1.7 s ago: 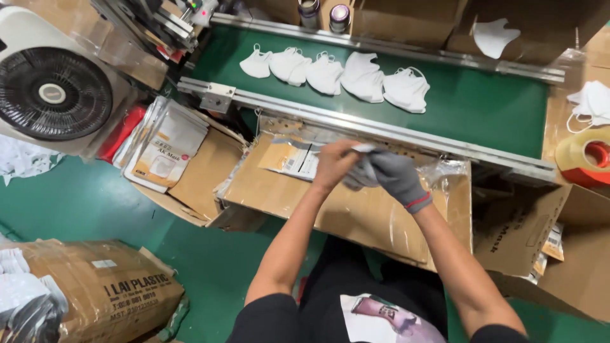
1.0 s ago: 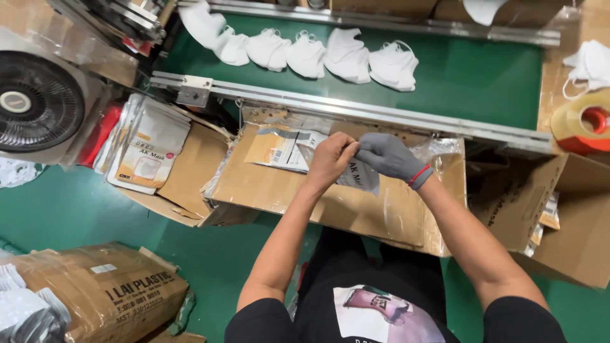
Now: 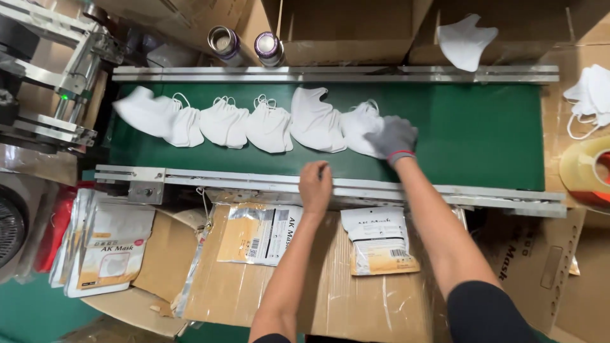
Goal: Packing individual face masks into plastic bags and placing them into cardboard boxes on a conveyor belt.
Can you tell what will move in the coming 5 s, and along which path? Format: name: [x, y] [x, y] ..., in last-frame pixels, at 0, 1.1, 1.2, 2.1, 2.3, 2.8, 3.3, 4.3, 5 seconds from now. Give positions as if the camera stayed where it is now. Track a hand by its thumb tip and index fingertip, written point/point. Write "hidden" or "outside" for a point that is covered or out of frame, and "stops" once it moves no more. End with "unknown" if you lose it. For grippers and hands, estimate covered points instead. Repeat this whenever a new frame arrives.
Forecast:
stack of white face masks: [364, 131] [377, 118] [363, 120] [290, 130] [285, 163] [297, 157] [307, 159] [296, 210] [305, 242]
AK Mask plastic pouch: [259, 234] [259, 234] [259, 234] [259, 234] [259, 234] [259, 234] [259, 234] [257, 215] [282, 245]
left hand: [325, 168]/[323, 164] [275, 131]/[260, 127] [288, 137]/[280, 133] [294, 159]/[272, 134] [274, 144]/[265, 128] [305, 175]/[292, 135] [327, 166]/[317, 147] [285, 204]/[285, 204] [300, 245]/[301, 244]
right hand: [369, 136]/[396, 123] [380, 122]/[392, 96] [361, 120]/[375, 95] [304, 153]/[306, 133] [308, 160]/[306, 135] [313, 167]/[314, 127] [322, 160]/[325, 132] [312, 200]/[314, 188] [317, 234]/[327, 221]

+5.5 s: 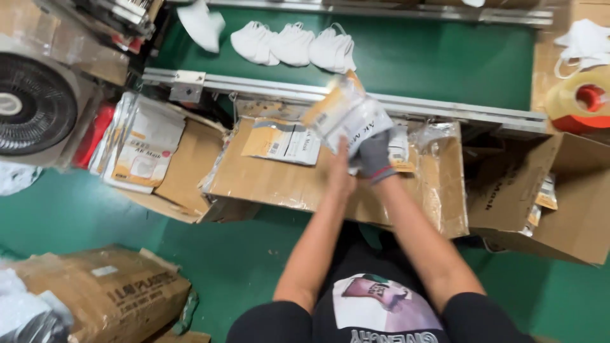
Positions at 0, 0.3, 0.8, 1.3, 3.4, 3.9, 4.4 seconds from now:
AK Mask plastic pouch: [349, 119] [378, 147] [373, 178] [330, 162] [385, 175] stops
stack of empty AK Mask pouches: [146, 145] [146, 145] [146, 145] [146, 145] [146, 145] [146, 145] [156, 193]
left hand: [342, 138]/[346, 132] [361, 158]/[354, 152] [359, 143]/[357, 142] [316, 132]/[316, 133] [309, 264]/[304, 270] [284, 277]/[282, 278] [145, 210]/[132, 204]
right hand: [351, 149]/[350, 137] [361, 150]/[366, 130] [369, 154]/[380, 157] [375, 204]/[377, 202] unknown

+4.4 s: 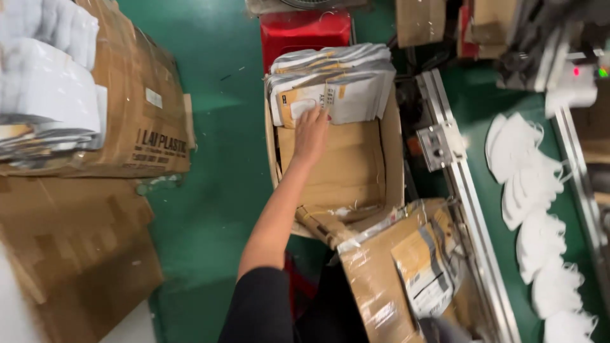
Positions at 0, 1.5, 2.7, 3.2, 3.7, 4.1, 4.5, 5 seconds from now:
stack of empty AK Mask pouches: [329, 98] [416, 254] [439, 215] [431, 211] [446, 220] stops
stack of empty AK Mask pouches: hidden [472, 176] [503, 334] [460, 254] [463, 269] stops
left hand: [327, 124]/[327, 107] [383, 301]/[415, 287] [437, 231]/[424, 233] [422, 219]/[422, 201] [435, 219]/[434, 202] [607, 335]/outside outside outside
right hand: [432, 333]/[432, 328] [511, 208]/[500, 195] outside [528, 297]/[532, 290] outside outside outside outside

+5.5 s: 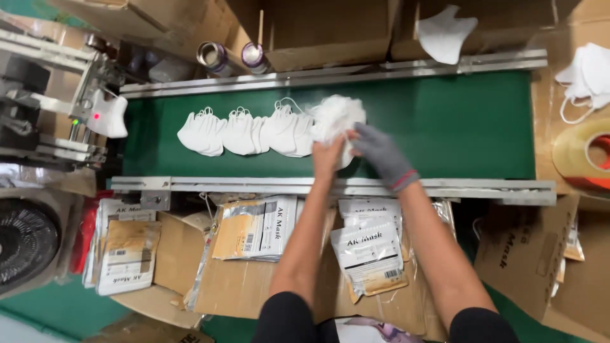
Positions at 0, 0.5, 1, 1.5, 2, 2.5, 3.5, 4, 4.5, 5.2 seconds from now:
AK Mask plastic pouch: [369, 258] [369, 258] [369, 258] [369, 258] [369, 258] [369, 258] [369, 258] [369, 258] [369, 258] [381, 272]
stack of white face masks: [337, 124] [342, 139] [349, 173] [310, 247] [283, 248] [265, 281] hidden hidden hidden hidden
AK Mask plastic pouch: hidden hidden hidden [230, 229] [234, 231] [245, 262] [300, 226] [286, 308] [298, 282] [367, 224]
left hand: [346, 148]/[340, 134] [342, 151]/[336, 139] [357, 174]/[348, 146] [255, 231]/[257, 226] [263, 224]/[263, 220] [275, 244]/[271, 243] [305, 258]/[329, 242] [274, 254]/[275, 247] [284, 234]/[284, 232] [355, 284]/[354, 274]
right hand: [362, 140]/[368, 119] [370, 164]/[376, 135] [353, 181]/[353, 150] [378, 183]/[378, 163] [323, 200]/[325, 189] [284, 234]/[301, 212] [317, 225]/[321, 206] [302, 271]/[309, 257] [318, 273]/[322, 264] [388, 205]/[400, 196]

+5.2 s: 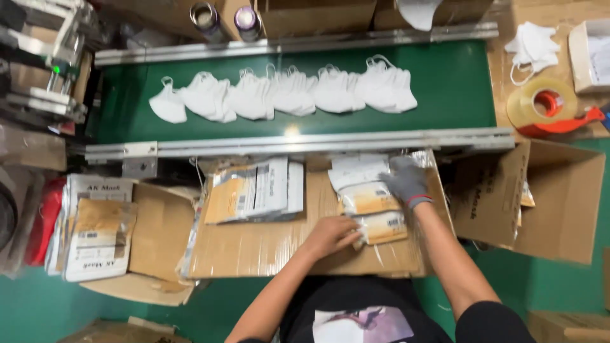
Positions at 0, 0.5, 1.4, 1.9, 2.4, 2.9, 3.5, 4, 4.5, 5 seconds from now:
stack of white face masks: [386, 89] [382, 98] [351, 85] [282, 93] [288, 104] [372, 46] [302, 154] [273, 180] [315, 181] hidden
AK Mask plastic pouch: hidden hidden hidden hidden hidden [241, 191] [243, 197] [233, 200] [298, 134] [320, 188]
left hand: [359, 236]/[356, 229] [318, 130]/[315, 130] [300, 95]/[282, 83] [277, 112]/[264, 103] [288, 120]/[261, 102] [263, 188]/[263, 193] [275, 182]/[270, 184] [276, 190]/[269, 185] [296, 179]/[287, 172] [304, 201]/[295, 199]
right hand: [381, 170]/[390, 163] [382, 100]/[396, 96] [358, 86]/[363, 75] [304, 102]/[301, 80] [300, 127]/[302, 104] [324, 97]/[329, 80] [312, 154]/[312, 144] [291, 173]/[287, 172] [316, 165]/[318, 159] [319, 187]/[309, 179]

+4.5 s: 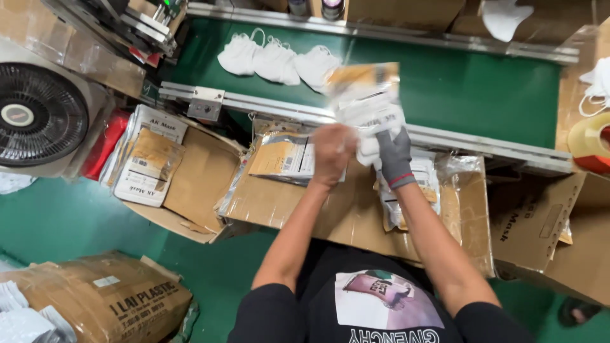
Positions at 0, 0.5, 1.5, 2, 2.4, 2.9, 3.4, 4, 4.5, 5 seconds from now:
AK Mask plastic pouch: [367, 100] [372, 160] [338, 153] [417, 193] [415, 181] stops
stack of white face masks: [317, 68] [317, 68] [317, 68] [317, 68] [317, 68] [437, 81] [409, 78] [399, 65] [341, 91] [344, 82]
left hand: [355, 139]/[348, 131] [355, 162]/[347, 160] [311, 123]/[314, 132] [383, 165]/[384, 163] [354, 136]/[355, 132] [399, 75]/[386, 59] [346, 58]/[329, 46] [306, 61]/[301, 60] [341, 91]/[331, 72] [347, 96]/[339, 65]
right hand: [373, 137]/[375, 133] [372, 156]/[364, 147] [375, 189]/[376, 185] [430, 191]/[445, 181] [403, 97]/[418, 100] [439, 82]/[447, 75] [416, 71]/[419, 63] [400, 59]/[403, 46] [350, 91]/[350, 63] [343, 95]/[348, 61]

